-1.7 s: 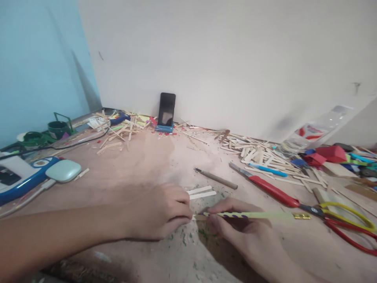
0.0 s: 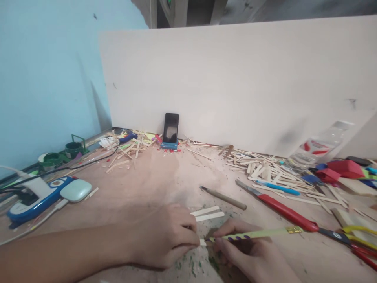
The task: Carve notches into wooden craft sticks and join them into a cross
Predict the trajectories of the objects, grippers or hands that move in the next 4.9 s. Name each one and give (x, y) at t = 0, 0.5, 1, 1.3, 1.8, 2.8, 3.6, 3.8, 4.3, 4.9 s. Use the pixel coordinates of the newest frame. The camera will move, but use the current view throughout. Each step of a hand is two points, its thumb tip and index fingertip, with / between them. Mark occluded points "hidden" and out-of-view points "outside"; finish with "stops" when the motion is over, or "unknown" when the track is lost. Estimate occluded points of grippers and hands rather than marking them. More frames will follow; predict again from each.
right hand: (213, 236)/(215, 247) (215, 240)/(215, 247) (214, 242)/(215, 249) stops

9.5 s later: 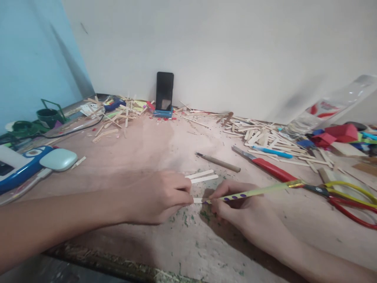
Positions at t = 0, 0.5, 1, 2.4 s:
yellow-green pencil with dark spots: (252, 193) (253, 192) (277, 186) hidden
wooden-handled carving knife: (219, 162) (219, 162) (219, 162) (233, 150)
wooden craft stick: (196, 200) (197, 200) (202, 204) (165, 148)
left hand: (185, 201)/(187, 209) (184, 202)/(188, 209) (186, 204)/(188, 209) (185, 179)/(184, 181)
right hand: (214, 202)/(214, 209) (213, 201)/(215, 206) (231, 168)/(230, 166) (233, 154)/(234, 155)

